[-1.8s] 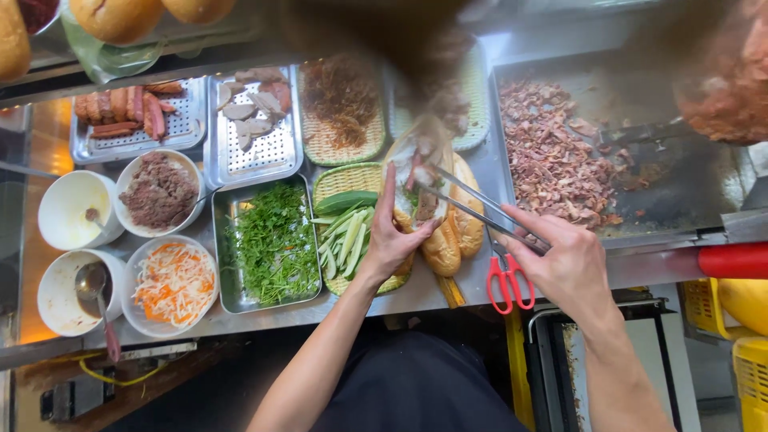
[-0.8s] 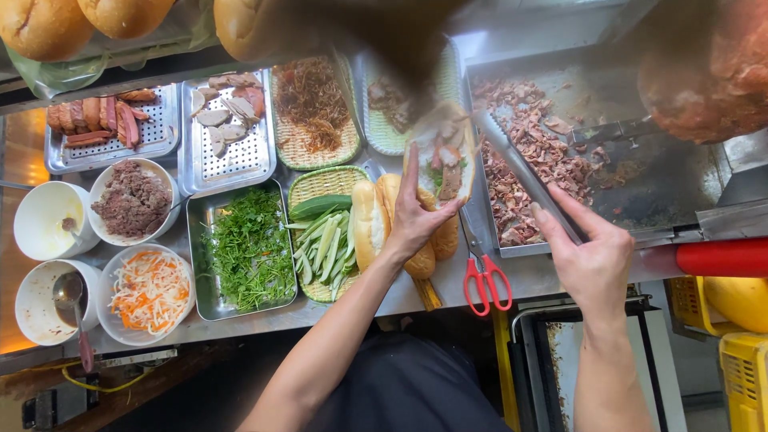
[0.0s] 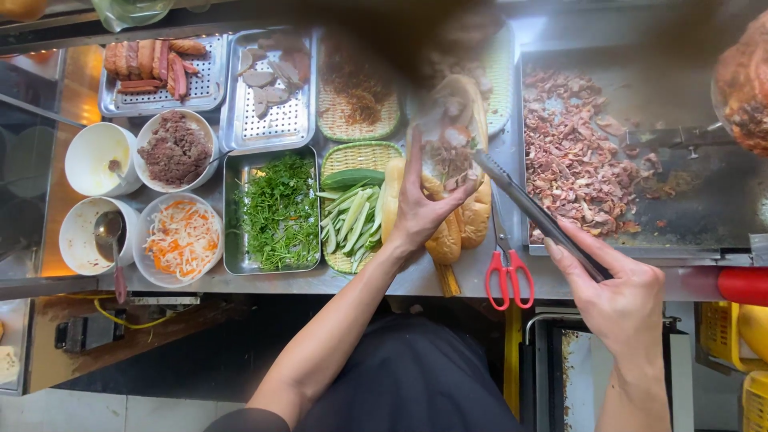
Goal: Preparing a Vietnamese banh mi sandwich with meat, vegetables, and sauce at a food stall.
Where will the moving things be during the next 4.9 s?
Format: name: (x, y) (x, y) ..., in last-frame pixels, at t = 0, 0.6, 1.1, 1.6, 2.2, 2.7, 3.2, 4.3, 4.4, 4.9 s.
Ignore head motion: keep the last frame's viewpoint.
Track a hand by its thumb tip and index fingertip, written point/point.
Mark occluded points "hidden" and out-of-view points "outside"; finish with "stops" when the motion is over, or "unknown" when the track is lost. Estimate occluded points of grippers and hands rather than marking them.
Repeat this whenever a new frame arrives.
filled banh mi baguette: (454, 138) (452, 179) (328, 209) (195, 219) (58, 202) outside (11, 166) (34, 159) stops
metal tongs: (540, 216) (550, 216) (451, 209) (239, 144) (60, 119) (141, 178) (140, 169) (9, 205) (8, 215) (151, 196)
left hand: (472, 191)/(415, 125) (464, 241)/(413, 165) (349, 277)/(294, 197) (155, 293)/(115, 221) outside/(28, 187) outside outside/(17, 156) outside/(46, 150) stops
right hand: (555, 249)/(572, 217) (548, 265)/(567, 232) (445, 270)/(461, 236) (263, 191)/(248, 178) (92, 166)/(101, 159) (147, 198)/(161, 168) (141, 188)/(153, 166) (10, 238)/(17, 205) (8, 246)/(14, 209) (154, 216)/(167, 194)

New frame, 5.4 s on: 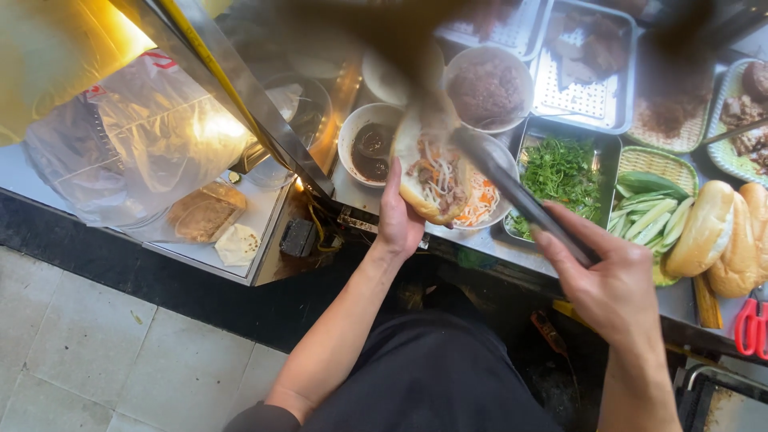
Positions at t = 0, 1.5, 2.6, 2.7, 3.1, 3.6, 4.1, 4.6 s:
filled banh mi baguette: (432, 158) (404, 157) (403, 138) (395, 138) (402, 137) (406, 135) (378, 119) (325, 163)
metal tongs: (523, 198) outside (468, 154) (472, 165) (476, 169) (498, 185) (548, 166) (522, 194)
left hand: (390, 158)/(422, 142) (356, 167)/(388, 141) (360, 152)/(393, 125) (353, 150)/(387, 124) (363, 152)/(395, 126) (360, 151)/(394, 124) (329, 130)/(366, 102) (311, 214)/(322, 161)
right hand: (540, 241)/(555, 205) outside (509, 182)/(509, 136) (516, 188)/(517, 145) (513, 194)/(516, 150) (522, 214)/(522, 173) (551, 220)/(570, 179) (512, 224)/(534, 198)

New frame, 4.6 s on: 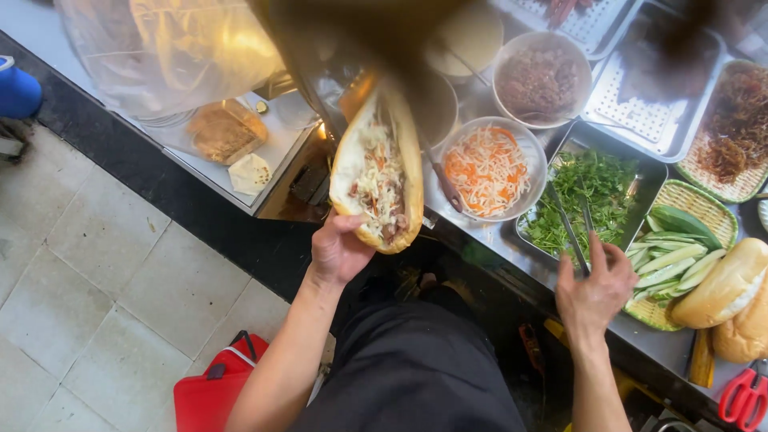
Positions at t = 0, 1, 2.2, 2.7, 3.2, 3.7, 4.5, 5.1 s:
filled banh mi baguette: (377, 168) (389, 192) (408, 164) (408, 174) (560, 252) outside outside outside
metal tongs: (574, 228) (556, 260) (556, 260) (556, 260) hidden hidden hidden hidden
sauce ladle with reddish handle: (440, 178) (487, 134) (528, 174) (467, 165) (376, 133) stops
left hand: (357, 216)/(373, 165) (368, 235)/(385, 186) (378, 217)/(397, 144) (364, 181)/(398, 158) (538, 267)/(542, 229) outside outside outside
right hand: (553, 254)/(582, 231) (531, 153)/(529, 144) (573, 250)/(583, 237) (469, 179)/(476, 161) (523, 314)/(609, 274) outside outside outside

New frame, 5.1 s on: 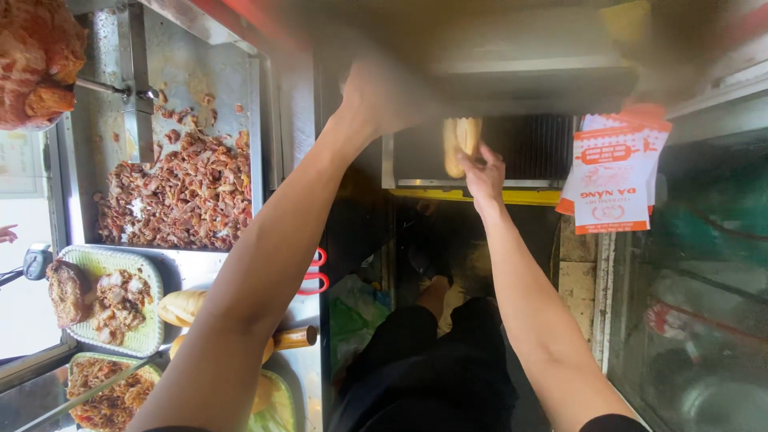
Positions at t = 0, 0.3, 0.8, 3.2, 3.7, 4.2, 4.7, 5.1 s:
filled banh mi baguette: (462, 142) (448, 160) hidden hidden hidden hidden hidden hidden
sandwich press lid with handle: (492, 54) (492, 77) (490, 89) (395, 266) stops
clear plastic bag: hidden hidden hidden hidden hidden hidden (541, 272) (351, 329)
left hand: (426, 99)/(404, 96) (414, 147)/(401, 137) (426, 204)/(419, 184) unknown
right hand: (458, 155)/(472, 140) (459, 155)/(461, 158) (502, 235)/(499, 232) unknown

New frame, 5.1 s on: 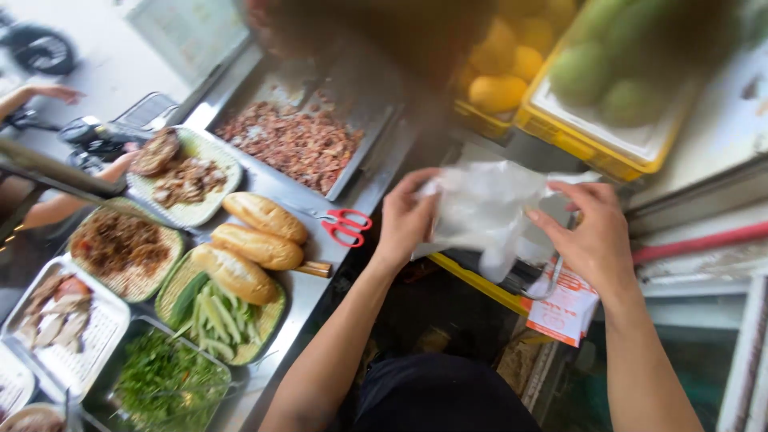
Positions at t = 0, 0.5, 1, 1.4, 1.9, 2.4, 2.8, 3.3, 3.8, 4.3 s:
clear plastic bag: (492, 216) (437, 206) (451, 143) (428, 182) (357, 219) (252, 260) (165, 327) (153, 302) (110, 329) (139, 334)
left hand: (436, 187)/(442, 184) (318, 181)/(332, 162) (408, 179)/(428, 167) (382, 201)/(393, 195) (324, 256)/(330, 259) (223, 305)/(229, 303) (149, 313)/(160, 313) (103, 356)/(105, 359) (38, 370)/(54, 361) (57, 352)/(79, 338)
right hand: (528, 222)/(547, 185) (484, 161)/(469, 161) (513, 119)/(501, 122) (457, 138)/(449, 138) (367, 176)/(360, 170) (247, 223)/(243, 192) (163, 316)/(172, 308) (193, 250)/(199, 243) (159, 260)/(156, 252) (130, 279)/(137, 282)

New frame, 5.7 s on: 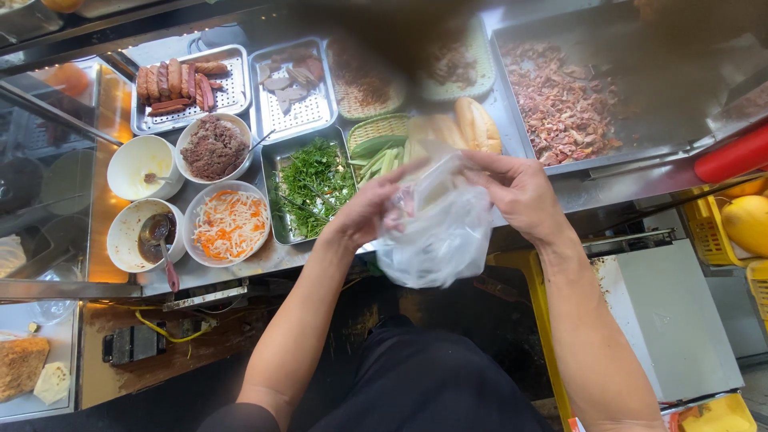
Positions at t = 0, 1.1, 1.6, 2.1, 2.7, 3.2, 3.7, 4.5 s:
clear plastic bag: (434, 222) (425, 198) (421, 177) (448, 191) (453, 196) (424, 155) (446, 170) (371, 135)
left hand: (401, 174)/(415, 158) (376, 156)/(383, 156) (366, 139)/(353, 125) (434, 171)/(424, 184) (406, 187)/(406, 168) (343, 136)/(345, 117) (380, 184)/(364, 147) (357, 181)/(336, 150)
right hand: (467, 174)/(460, 155) (464, 172)/(450, 165) (464, 172)/(453, 168) (480, 156)/(451, 160) (516, 139)/(486, 139) (484, 169)/(499, 125) (505, 122)/(504, 110) (424, 127)/(426, 95)

